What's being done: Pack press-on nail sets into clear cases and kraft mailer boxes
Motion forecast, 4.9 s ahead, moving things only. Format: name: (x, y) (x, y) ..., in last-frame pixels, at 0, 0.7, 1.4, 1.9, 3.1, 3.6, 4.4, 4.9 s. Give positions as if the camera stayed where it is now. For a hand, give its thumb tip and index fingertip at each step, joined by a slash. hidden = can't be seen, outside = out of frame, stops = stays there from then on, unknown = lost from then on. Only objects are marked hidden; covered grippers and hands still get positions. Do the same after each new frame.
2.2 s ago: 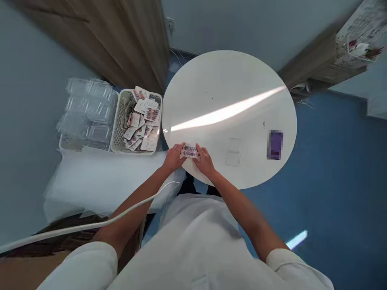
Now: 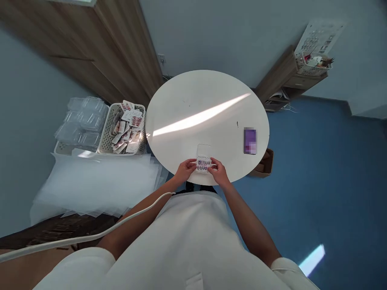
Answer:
press-on nail card: (203, 165) (202, 176) (202, 178) (203, 174) (228, 169) (226, 164) (172, 155) (162, 150)
small clear plastic case: (203, 164) (202, 174) (201, 178) (203, 173) (228, 168) (227, 163) (172, 155) (162, 149)
left hand: (198, 167)/(198, 161) (193, 177)/(194, 170) (190, 172)/(196, 172) (195, 180)/(196, 170) (224, 175)/(219, 183) (222, 174)/(217, 164) (170, 161)/(166, 154) (160, 156)/(156, 148)
right hand: (209, 168)/(211, 158) (211, 164)/(209, 160) (211, 177)/(209, 171) (211, 177)/(212, 168) (235, 174)/(235, 167) (235, 170)/(234, 163) (178, 159)/(179, 153) (163, 156)/(169, 148)

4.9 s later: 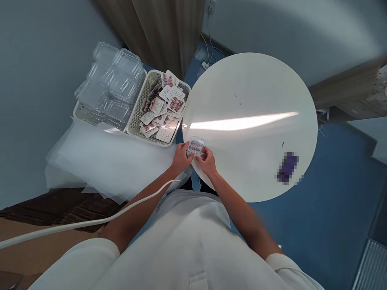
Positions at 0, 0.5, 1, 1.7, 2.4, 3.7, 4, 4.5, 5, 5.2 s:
white foam wrapping sheet: (115, 163) (115, 163) (115, 163) (115, 163) (123, 167) (133, 166) (160, 166) (220, 185) (241, 170) (240, 165)
left hand: (193, 155)/(190, 142) (192, 158)/(185, 142) (178, 192)/(173, 182) (144, 222)/(141, 208) (114, 164)/(104, 161) (128, 185)/(116, 174) (154, 198)/(147, 180) (197, 201)/(197, 182) (227, 192)/(221, 175) (223, 185)/(219, 176)
right hand: (197, 157)/(203, 147) (198, 160)/(206, 147) (205, 188)/(205, 172) (176, 200)/(173, 188) (133, 164)/(132, 150) (142, 192)/(130, 181) (189, 221)/(186, 203) (241, 225)/(251, 203) (271, 185)/(276, 172) (267, 175)/(272, 163)

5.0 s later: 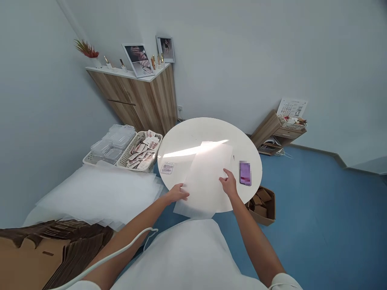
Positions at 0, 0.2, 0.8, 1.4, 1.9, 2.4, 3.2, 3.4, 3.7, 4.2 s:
press-on nail card: (167, 168) (167, 168) (167, 168) (167, 168) (167, 168) (169, 169) (190, 175) (205, 185) (207, 190) (206, 196)
small clear plastic case: (167, 168) (167, 168) (167, 168) (167, 168) (167, 168) (169, 169) (191, 175) (205, 184) (207, 189) (206, 195)
left hand: (190, 193)/(188, 186) (192, 196)/(190, 191) (195, 193)/(190, 183) (200, 193)/(198, 181) (193, 190)/(190, 177) (163, 172)/(161, 167) (183, 178)/(184, 173) (197, 187)/(200, 182) (200, 194)/(202, 187) (199, 201)/(201, 194)
right hand: (222, 177)/(224, 169) (222, 175)/(224, 166) (214, 191)/(215, 178) unknown

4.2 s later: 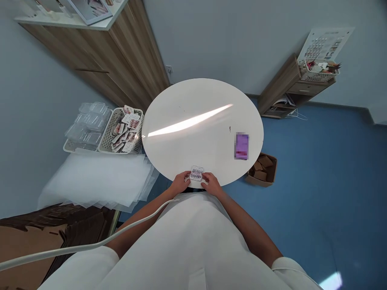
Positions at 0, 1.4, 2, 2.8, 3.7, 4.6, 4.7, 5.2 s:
white foam wrapping sheet: (197, 157) (199, 163) (200, 162) (196, 164) (199, 165) (196, 166) stops
left hand: (189, 180)/(192, 172) (188, 179)/(193, 175) (191, 171)/(193, 171) (187, 162)/(187, 163) (191, 174)/(195, 167) (184, 169)/(187, 164) (183, 165)/(184, 164) (180, 161)/(179, 156)
right hand: (203, 184)/(200, 174) (200, 185)/(199, 176) (204, 171)/(201, 167) (205, 163)/(202, 162) (201, 176)/(199, 168) (198, 169)/(198, 165) (200, 168)/(200, 163) (207, 168)/(210, 162)

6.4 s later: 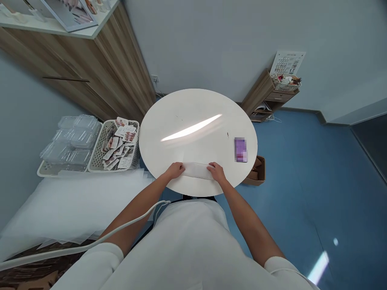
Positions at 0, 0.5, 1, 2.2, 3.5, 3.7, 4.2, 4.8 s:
white foam wrapping sheet: (196, 170) (199, 169) (200, 173) (195, 170) (211, 156) (212, 155) (212, 158) (209, 162)
left hand: (184, 169)/(183, 171) (193, 186)/(204, 174) (196, 193)/(206, 178) (193, 182)/(183, 171) (209, 171)/(210, 169) (210, 172)/(209, 163) (212, 172)/(207, 162) (204, 169)/(202, 169)
right hand: (208, 167)/(208, 164) (209, 175)/(219, 168) (215, 172)/(215, 171) (209, 177)/(207, 166) (211, 166)/(209, 165) (213, 167)/(210, 163) (213, 176)/(207, 167) (210, 162)/(210, 162)

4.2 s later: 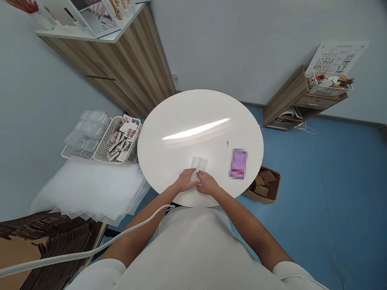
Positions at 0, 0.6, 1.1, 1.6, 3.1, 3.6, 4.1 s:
white foam wrapping sheet: (198, 168) (196, 172) (198, 171) (197, 171) (145, 150) stops
left hand: (198, 183)/(197, 171) (192, 177)/(191, 176) (190, 176)/(187, 175) (189, 177)/(186, 168) (143, 163)/(143, 152) (144, 165)/(141, 153) (132, 191)/(134, 184)
right hand: (199, 187)/(196, 175) (200, 172)/(201, 171) (209, 182)/(210, 173) (206, 176)/(208, 171) (145, 161)/(156, 150) (146, 166)/(158, 152) (142, 192)/(148, 175)

